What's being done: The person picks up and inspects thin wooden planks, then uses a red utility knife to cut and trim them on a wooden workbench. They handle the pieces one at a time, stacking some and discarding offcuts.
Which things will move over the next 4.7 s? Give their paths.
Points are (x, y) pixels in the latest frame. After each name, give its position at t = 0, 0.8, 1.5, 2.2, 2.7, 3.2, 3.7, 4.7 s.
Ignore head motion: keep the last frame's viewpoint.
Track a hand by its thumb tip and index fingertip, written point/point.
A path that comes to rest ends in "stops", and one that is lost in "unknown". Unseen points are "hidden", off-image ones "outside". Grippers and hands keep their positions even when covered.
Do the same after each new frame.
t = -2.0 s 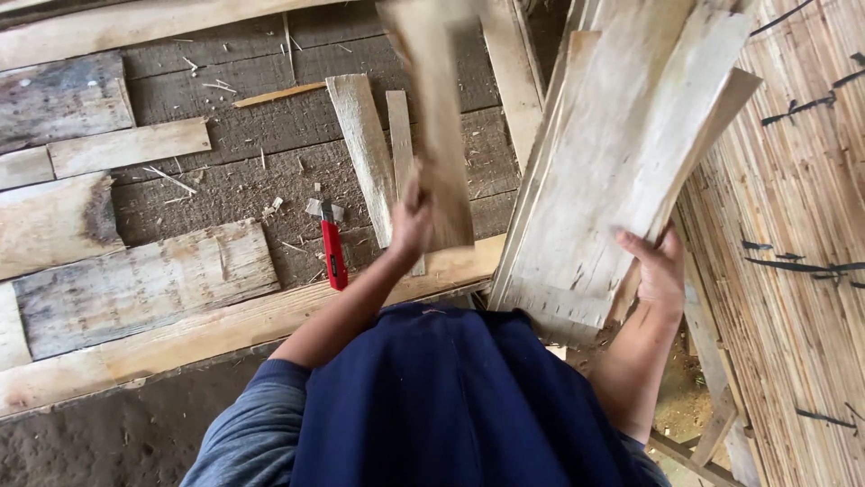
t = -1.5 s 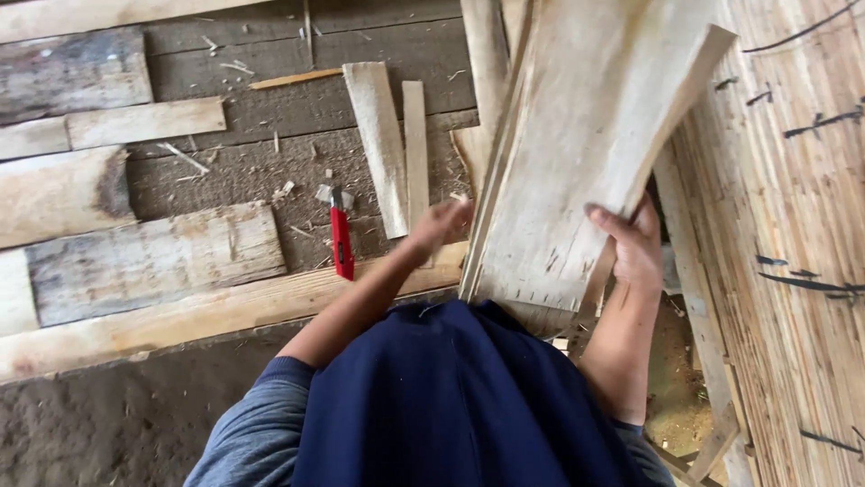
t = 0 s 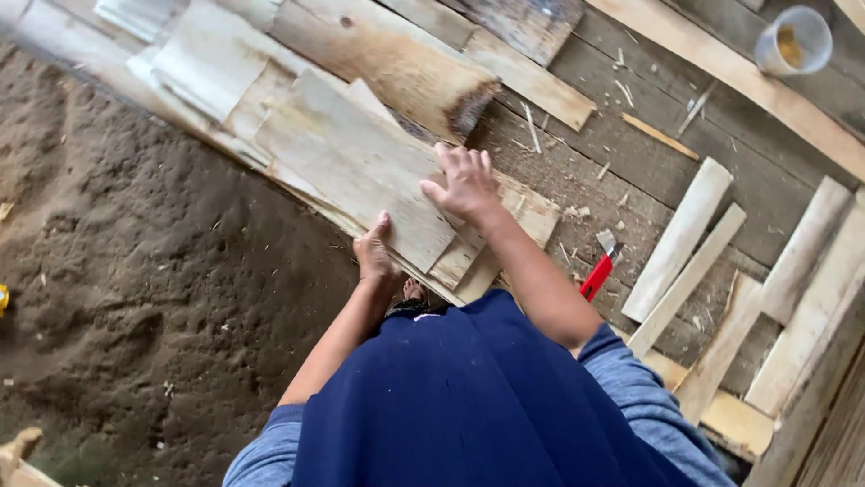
red utility knife: (597, 275) (585, 282) (603, 255) (652, 317) (705, 345) (740, 369) (761, 387) (747, 362)
stack of wide veneer sheets: (345, 162) (361, 183) stops
L-shaped bark-edged veneer piece: (719, 345) (719, 345) (739, 341) (719, 344) (699, 326) (729, 332) (748, 350) (728, 359)
short tan veneer plank: (806, 248) (806, 248) (806, 248) (806, 248) (791, 220) (830, 220) (838, 247) (805, 232)
narrow straight wooden strip: (687, 279) (687, 279) (687, 279) (687, 279) (687, 279) (702, 290) (697, 248) (699, 234)
whitish tapered veneer plank: (677, 238) (677, 238) (677, 238) (677, 238) (717, 240) (834, 269) stops
left hand: (390, 208)/(379, 217) (582, 254)/(582, 222) (609, 294)/(618, 258) (691, 309)/(674, 298) (647, 329)/(669, 323) (699, 321)/(692, 293) (709, 277)/(719, 242) (698, 259)/(698, 242)
right hand: (421, 187)/(437, 149) (611, 266)/(619, 262) (694, 355)/(737, 350) (666, 320)/(685, 303) (695, 344)/(724, 347) (740, 356)/(750, 354) (757, 375)/(768, 370) (746, 363)/(747, 358)

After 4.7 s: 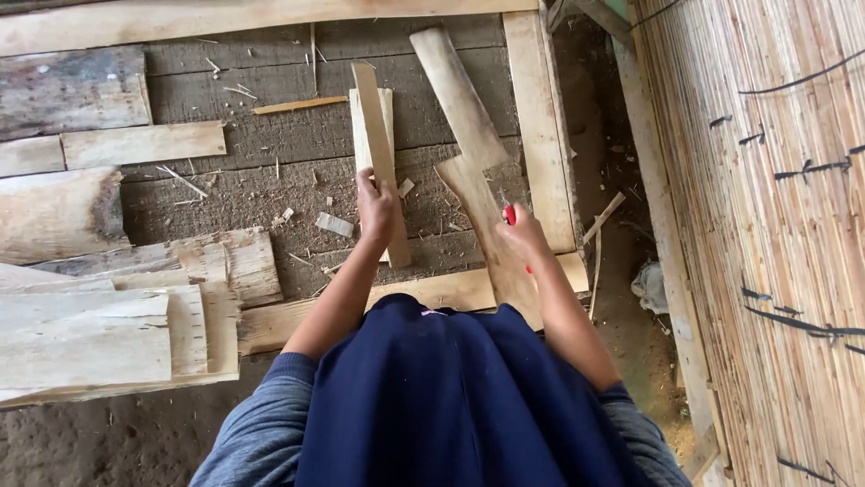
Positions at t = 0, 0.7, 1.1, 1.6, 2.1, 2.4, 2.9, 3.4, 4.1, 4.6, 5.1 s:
red utility knife: (514, 225) (512, 263) (505, 291) (523, 278) (524, 249) (522, 203) (485, 203) (511, 124) (414, 210) (501, 207) (460, 229)
L-shaped bark-edged veneer piece: (492, 237) (491, 278) (472, 277) (494, 275) (496, 260) (501, 249) (503, 265) (501, 178) (493, 156) stops
short tan veneer plank: (457, 97) (429, 148) (439, 158) (457, 146) (441, 127) (404, 91) (359, 135) (342, 148) (349, 185) (424, 190) (419, 182)
narrow straight wooden strip: (380, 162) (408, 151) (446, 176) (418, 162) (389, 168) (389, 168) (389, 168) (389, 168) (396, 165) (486, 156) (434, 172)
left hand: (388, 186)/(378, 171) (413, 189)/(413, 183) (440, 208)/(442, 204) (420, 193)/(416, 179) (432, 160)/(431, 159) (425, 152)/(417, 136) (426, 188)/(426, 182) (386, 199)/(371, 176) (348, 227)/(338, 212) (424, 228)/(418, 215) (418, 212)/(404, 183)
right hand: (499, 232)/(504, 225) (501, 280)/(508, 271) (502, 307)/(500, 297) (505, 284)/(509, 271) (508, 262)/(512, 241) (492, 216)/(507, 215) (461, 220)/(469, 221) (483, 117)/(505, 106) (408, 223)/(415, 213) (490, 213)/(497, 189) (453, 235)/(451, 198)

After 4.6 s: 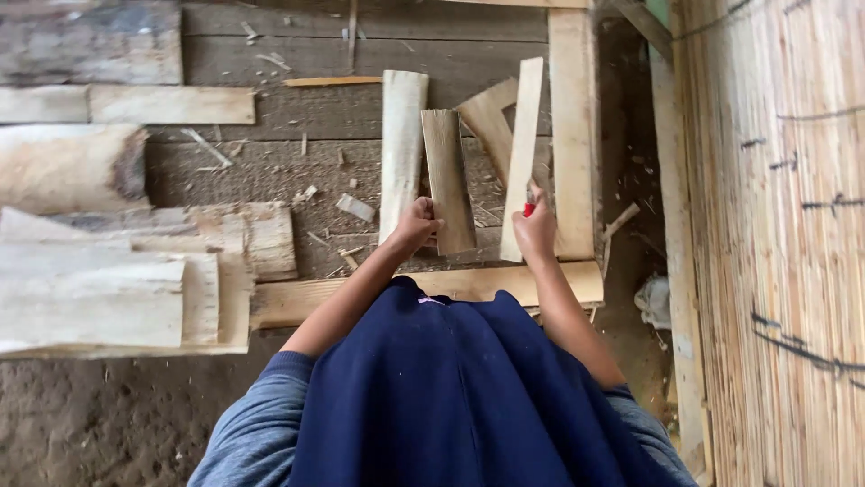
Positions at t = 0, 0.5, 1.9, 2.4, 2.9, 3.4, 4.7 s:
red utility knife: (528, 208) (484, 225) (484, 228) (478, 231) (479, 231) (486, 239) (491, 258)
short tan veneer plank: (447, 181) (450, 170) (455, 163) (447, 148) (446, 145) (445, 157) (448, 167)
narrow straight wooden strip: (522, 156) (465, 165) (460, 148) (463, 147) (463, 148) (464, 150) (466, 159)
left hand: (446, 220)/(440, 206) (445, 204)/(433, 173) (459, 198)/(457, 160) (464, 199)/(462, 157) (466, 200)/(461, 158) (460, 200)/(459, 161) (467, 209)/(460, 159)
right hand: (518, 213)/(527, 189) (477, 231)/(478, 193) (469, 232)/(482, 211) (467, 236)/(488, 196) (470, 234)/(487, 195) (473, 245)/(488, 209) (476, 260)/(494, 228)

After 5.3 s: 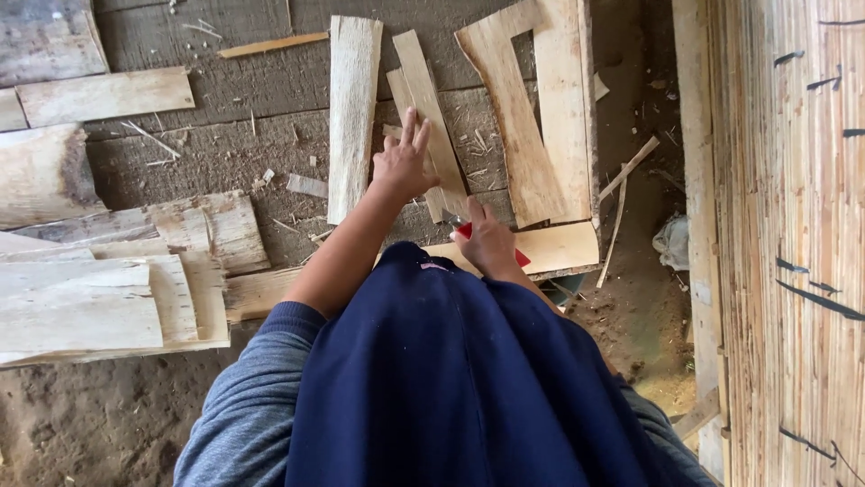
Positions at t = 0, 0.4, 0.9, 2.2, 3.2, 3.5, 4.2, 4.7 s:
red utility knife: (469, 231) (492, 211) (447, 101) (432, 81) (453, 154) (460, 173) (473, 216) (478, 234)
narrow straight wooden strip: (431, 127) (430, 130) (417, 124) (404, 112) (420, 120) (425, 124) (431, 126) (431, 132)
right hand: (455, 236)/(472, 200) (470, 222)/(480, 192) (449, 118)/(446, 90) (433, 102)/(430, 69) (458, 169)/(452, 141) (470, 191)/(462, 160) (485, 233)/(476, 200) (491, 252)/(479, 222)

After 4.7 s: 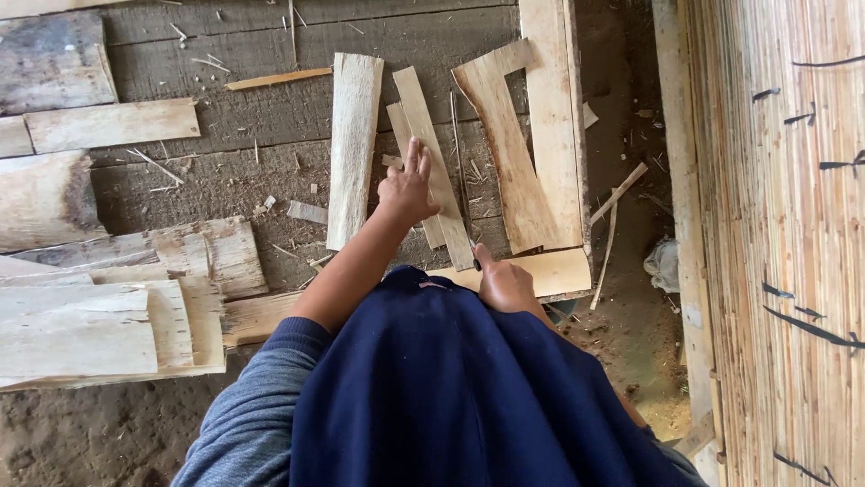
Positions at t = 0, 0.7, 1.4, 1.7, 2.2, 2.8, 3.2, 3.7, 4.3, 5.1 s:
red utility knife: (477, 261) (483, 217) (468, 217) (435, 227) (501, 204) (557, 179) (548, 172) (524, 182) (465, 204) (516, 177)
L-shaped bark-edged veneer piece: (511, 152) (511, 152) (511, 152) (511, 152) (511, 152) (500, 142) (447, 121) (424, 139) (398, 147) (426, 152)
short tan veneer plank: (416, 170) (427, 169) (396, 141) (301, 148) (268, 152) stops
narrow straight wooden strip: (434, 168) (451, 149) (456, 149) (442, 179) (442, 179) (442, 179) (442, 179) (442, 179) (446, 140) (525, 71)
left hand: (441, 213)/(424, 156) (423, 197)/(414, 185) (399, 179)/(399, 171) (306, 184)/(306, 176) (397, 201)/(406, 194) (442, 216)/(449, 210) (435, 202)/(453, 185) (411, 174)/(401, 162) (385, 168)/(380, 160) (412, 174)/(406, 165)
right hand: (489, 278)/(478, 249) (460, 242)/(487, 226) (460, 230)/(471, 218) (428, 238)/(437, 228) (492, 221)/(510, 210) (526, 198)/(538, 190) (516, 191)/(532, 171) (508, 192)/(511, 192) (458, 222)/(477, 209) (508, 187)/(519, 182)

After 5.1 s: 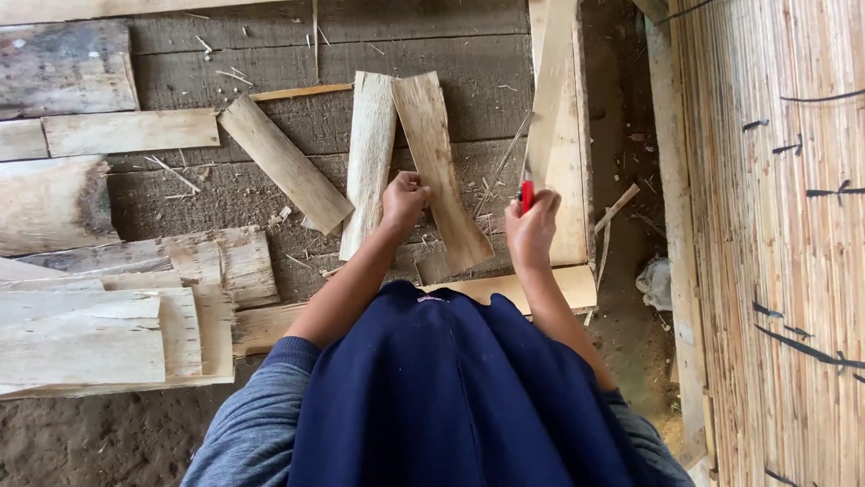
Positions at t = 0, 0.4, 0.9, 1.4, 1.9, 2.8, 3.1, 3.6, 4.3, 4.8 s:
red utility knife: (527, 196) (554, 172) (446, 212) (444, 215) (455, 225) (507, 229) (469, 234) (468, 234) (472, 234) (489, 228)
L-shaped bark-edged veneer piece: (438, 169) (442, 169) (422, 151) (418, 136) (419, 136) (426, 152) stops
narrow straight wooden strip: (547, 101) (602, 62) (441, 122) (439, 121) (442, 128) (452, 149) stops
left hand: (426, 190)/(419, 181) (434, 201)/(423, 166) (419, 199)/(429, 148) (439, 188)/(434, 148) (445, 186)/(435, 146) (455, 202)/(439, 146) stops
right hand: (519, 206)/(530, 201) (553, 173)/(558, 161) (450, 226)/(464, 211) (450, 230)/(461, 212) (459, 240)/(469, 228) (489, 236)/(498, 234) (460, 248)/(479, 236) (463, 249)/(476, 238) (463, 248)/(479, 238) (473, 248)/(484, 238)

